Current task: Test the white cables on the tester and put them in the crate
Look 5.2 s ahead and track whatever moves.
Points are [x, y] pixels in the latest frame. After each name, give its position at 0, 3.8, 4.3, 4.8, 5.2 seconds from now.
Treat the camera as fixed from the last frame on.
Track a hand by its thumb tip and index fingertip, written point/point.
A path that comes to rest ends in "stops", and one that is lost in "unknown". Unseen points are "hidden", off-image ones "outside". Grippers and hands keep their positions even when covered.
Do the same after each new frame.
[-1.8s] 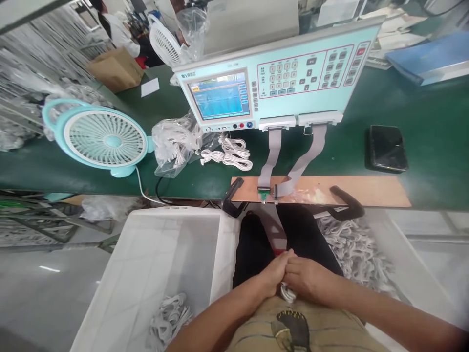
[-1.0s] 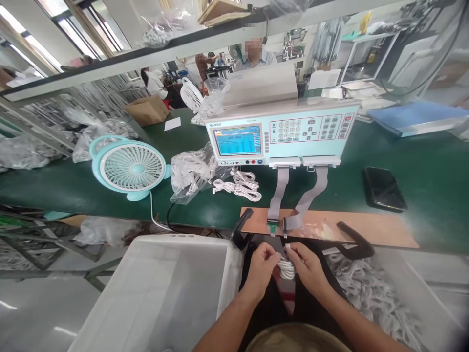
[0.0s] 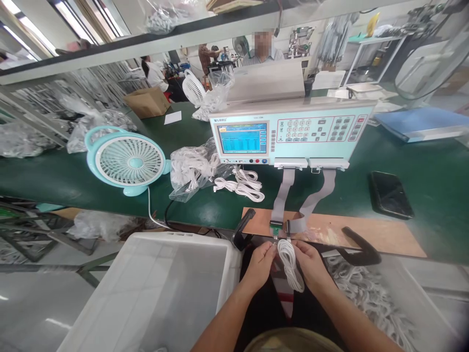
coiled white cable: [290, 265] hidden [280, 292] [283, 316] [297, 343]
right hand: [289, 244]/[286, 250] [286, 246]/[286, 254] [289, 243]/[288, 253] [338, 285]/[344, 293] [302, 321]/[300, 320]

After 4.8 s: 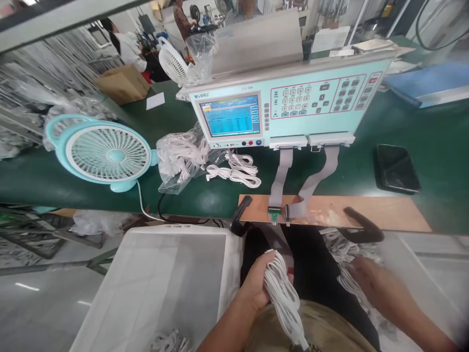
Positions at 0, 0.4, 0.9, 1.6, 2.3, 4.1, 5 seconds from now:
coiled white cable: [284, 298] [299, 324] [290, 333] [283, 284] [262, 272] hidden hidden
coiled white cable: hidden hidden [298, 297] [291, 251] [292, 249] [295, 260] hidden
left hand: [276, 254]/[284, 263] [284, 274]/[289, 278] [293, 278]/[287, 278] [285, 243]/[284, 239] [276, 232]/[276, 245] unknown
right hand: [339, 265]/[345, 271] [303, 303]/[302, 302] [308, 290]/[303, 295] [290, 233]/[289, 240] unknown

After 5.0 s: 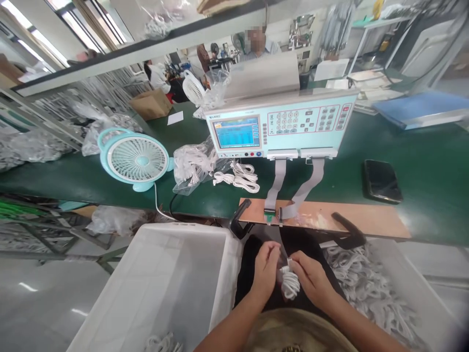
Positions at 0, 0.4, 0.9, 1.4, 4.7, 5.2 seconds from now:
coiled white cable: [289, 282] [281, 252] [281, 249] [281, 249] [260, 269] [253, 272]
left hand: [282, 249]/[284, 250] [275, 241]/[277, 242] [276, 238]/[276, 240] [270, 232]/[271, 244] [263, 256]/[262, 251] [265, 278]/[262, 254]
right hand: [291, 261]/[292, 271] [279, 234]/[280, 240] [280, 231]/[280, 237] [279, 228]/[279, 233] [323, 274]/[324, 270] [291, 252]/[291, 250]

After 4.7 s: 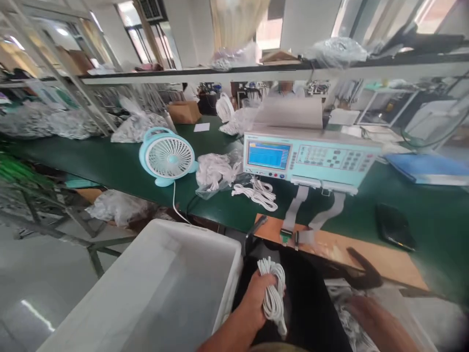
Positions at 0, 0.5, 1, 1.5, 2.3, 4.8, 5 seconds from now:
coiled white cable: [273, 291] [271, 291] [272, 292] [273, 292] [277, 270] [286, 279] [290, 290]
coiled white cable: hidden [304, 302] [302, 315] [290, 308] [298, 275] [314, 301] hidden
left hand: [278, 278]/[276, 272] [284, 301]/[279, 275] [303, 342]/[316, 328] [287, 288]/[285, 285] [292, 261]/[286, 264] [298, 267]/[294, 269] [299, 275]/[294, 281]
right hand: [337, 312]/[337, 308] [307, 279]/[305, 278] [298, 278]/[297, 280] [302, 303]/[289, 298] [296, 254]/[298, 267] [309, 277]/[315, 287] [350, 306]/[356, 307]

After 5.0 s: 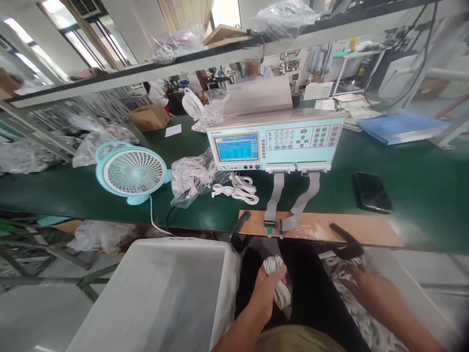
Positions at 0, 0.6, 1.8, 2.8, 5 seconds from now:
coiled white cable: hidden [291, 272] [283, 262] [283, 259] [276, 259]
left hand: [284, 264]/[282, 269] [286, 268]/[287, 255] [273, 245]/[275, 256] [271, 236]/[276, 247] [179, 306]/[176, 315]
right hand: [338, 278]/[343, 278] [293, 266]/[293, 272] [281, 242]/[281, 247] [282, 241]/[280, 245] [278, 239]/[280, 246]

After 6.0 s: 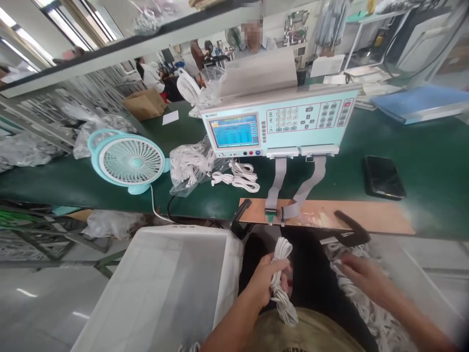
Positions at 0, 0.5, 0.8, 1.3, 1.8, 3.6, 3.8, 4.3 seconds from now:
coiled white cable: [282, 282] [289, 308] [272, 288] [274, 288] [271, 270] [268, 262] hidden hidden
coiled white cable: hidden [302, 262] [305, 279] [289, 263] [282, 248] [281, 247] [282, 244] [280, 239]
left hand: [287, 261]/[286, 263] [278, 248]/[298, 266] [293, 275]/[294, 257] [285, 252]/[281, 260] [273, 243]/[275, 236] [272, 226]/[274, 239] [273, 222]/[272, 237] [274, 221]/[268, 234]
right hand: [331, 267]/[339, 274] [312, 264]/[308, 267] [304, 271]/[306, 285] [290, 266]/[285, 265] [283, 232]/[281, 238] [279, 229]/[277, 233] [280, 228]/[277, 233] unknown

